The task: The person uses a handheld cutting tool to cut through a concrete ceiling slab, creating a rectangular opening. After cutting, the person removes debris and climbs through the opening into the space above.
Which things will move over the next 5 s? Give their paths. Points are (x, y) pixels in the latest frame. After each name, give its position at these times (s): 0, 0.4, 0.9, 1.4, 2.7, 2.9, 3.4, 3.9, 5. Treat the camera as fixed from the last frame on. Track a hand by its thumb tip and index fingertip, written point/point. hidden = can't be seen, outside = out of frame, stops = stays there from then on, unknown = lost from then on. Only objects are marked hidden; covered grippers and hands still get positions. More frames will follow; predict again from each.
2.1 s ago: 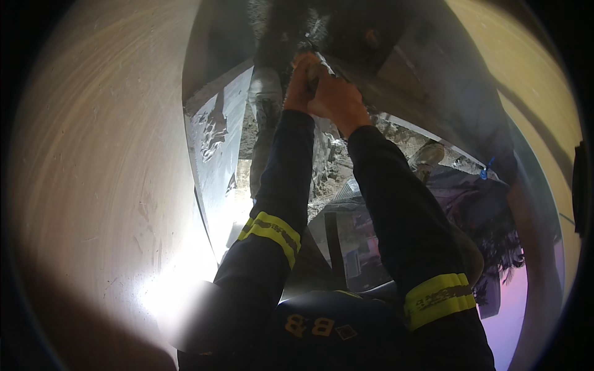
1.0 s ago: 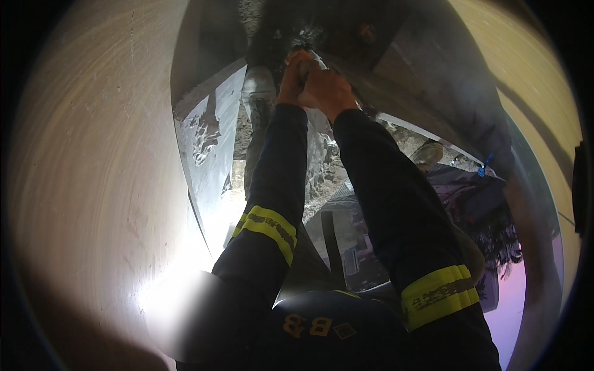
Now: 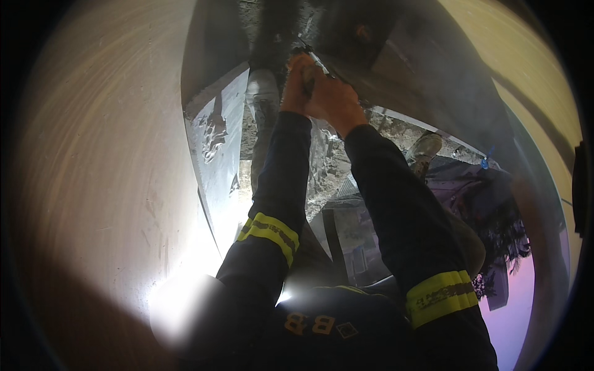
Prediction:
right hand: (309, 97)/(320, 71) (306, 96)/(317, 72) (304, 95)/(314, 68) (310, 96)/(321, 74) (309, 89)/(319, 70) (308, 84)/(316, 71) (311, 97)/(319, 72) (311, 88)/(319, 73) (314, 100)/(322, 78)

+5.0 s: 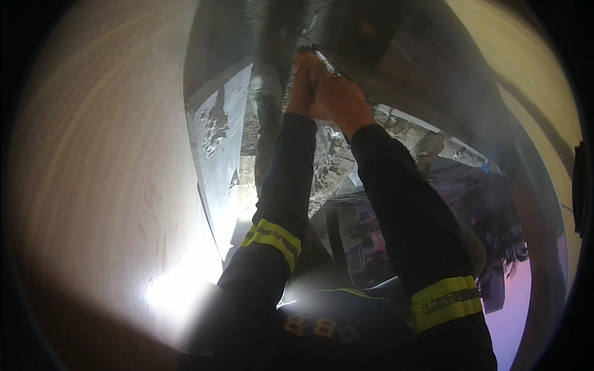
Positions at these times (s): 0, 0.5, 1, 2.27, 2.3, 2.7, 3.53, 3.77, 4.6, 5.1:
right hand: (318, 96)/(327, 74) (317, 82)/(325, 69) (312, 91)/(321, 65) (314, 96)/(321, 69) (314, 95)/(321, 69) (319, 86)/(326, 75) (318, 96)/(328, 76) (317, 83)/(325, 74) (320, 110)/(330, 77) (321, 97)/(330, 80)

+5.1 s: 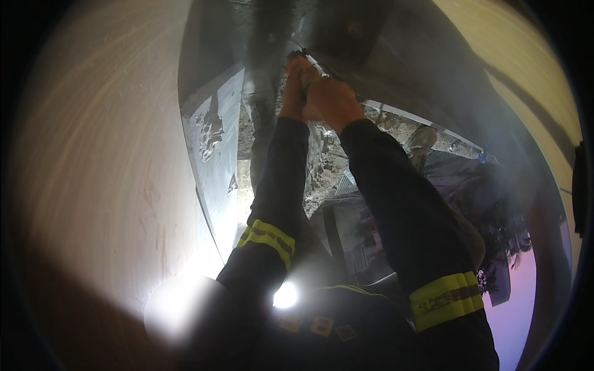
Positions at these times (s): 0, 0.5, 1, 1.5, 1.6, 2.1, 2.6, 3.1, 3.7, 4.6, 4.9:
right hand: (310, 97)/(318, 79) (305, 86)/(313, 74) (305, 105)/(311, 80) (310, 110)/(314, 81) (309, 107)/(313, 79) (305, 97)/(312, 75) (311, 114)/(315, 81) (308, 105)/(312, 75) (312, 110)/(314, 80) (311, 115)/(314, 84) (311, 109)/(315, 80)

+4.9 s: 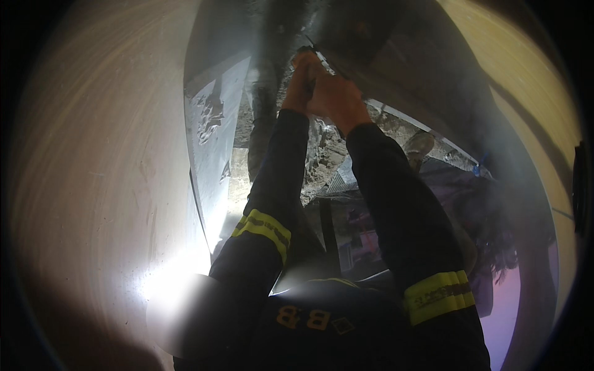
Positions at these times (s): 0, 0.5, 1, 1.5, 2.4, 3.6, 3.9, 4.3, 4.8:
right hand: (315, 102)/(322, 75) (313, 98)/(322, 72) (315, 109)/(319, 73) (317, 112)/(323, 74) (315, 92)/(322, 71) (312, 110)/(322, 72) (319, 115)/(325, 73) (315, 111)/(324, 70) (310, 120)/(330, 80)

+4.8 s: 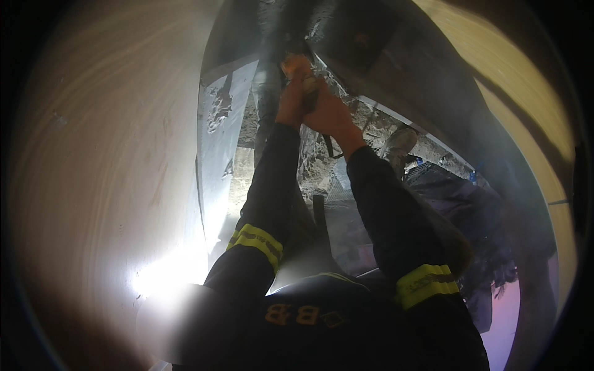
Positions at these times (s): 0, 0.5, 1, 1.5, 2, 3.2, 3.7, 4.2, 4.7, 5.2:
orange handheld power cutter: (303, 78) (288, 93) (299, 90) (303, 82) (296, 92) (306, 81) stops
left hand: (301, 68)/(308, 72) (285, 83)/(291, 82) (297, 81)/(307, 79) (302, 71)/(309, 70) (292, 85)/(304, 84) (307, 68)/(313, 68) (306, 67)/(312, 68) (307, 64)/(308, 68) (308, 67)/(316, 68) (310, 67)/(313, 65)
right hand: (304, 114)/(322, 80) (294, 135)/(312, 100) (311, 129)/(315, 86) (314, 118)/(318, 79) (307, 132)/(311, 91) (309, 107)/(313, 81) stops

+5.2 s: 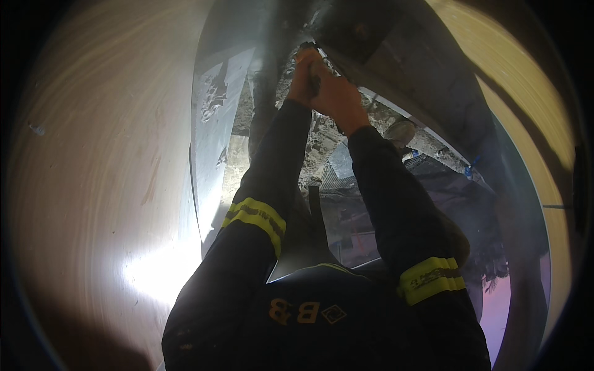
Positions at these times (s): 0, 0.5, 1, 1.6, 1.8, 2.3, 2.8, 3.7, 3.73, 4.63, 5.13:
left hand: (314, 56)/(318, 54) (317, 57)/(320, 56) (313, 58)/(321, 59) (315, 54)/(319, 53) (315, 58)/(321, 58) (313, 60)/(321, 60) (312, 57)/(320, 57) (315, 61)/(322, 63) (315, 60)/(321, 62) (313, 60)/(320, 61) (316, 63)/(326, 65)
right hand: (310, 96)/(318, 67) (312, 92)/(317, 68) (315, 104)/(320, 73) (312, 98)/(319, 68) (319, 103)/(321, 72) (321, 107)/(323, 69) (320, 103)/(322, 70) (319, 107)/(322, 70) (319, 106)/(322, 71) (319, 109)/(322, 70) (326, 116)/(328, 75)

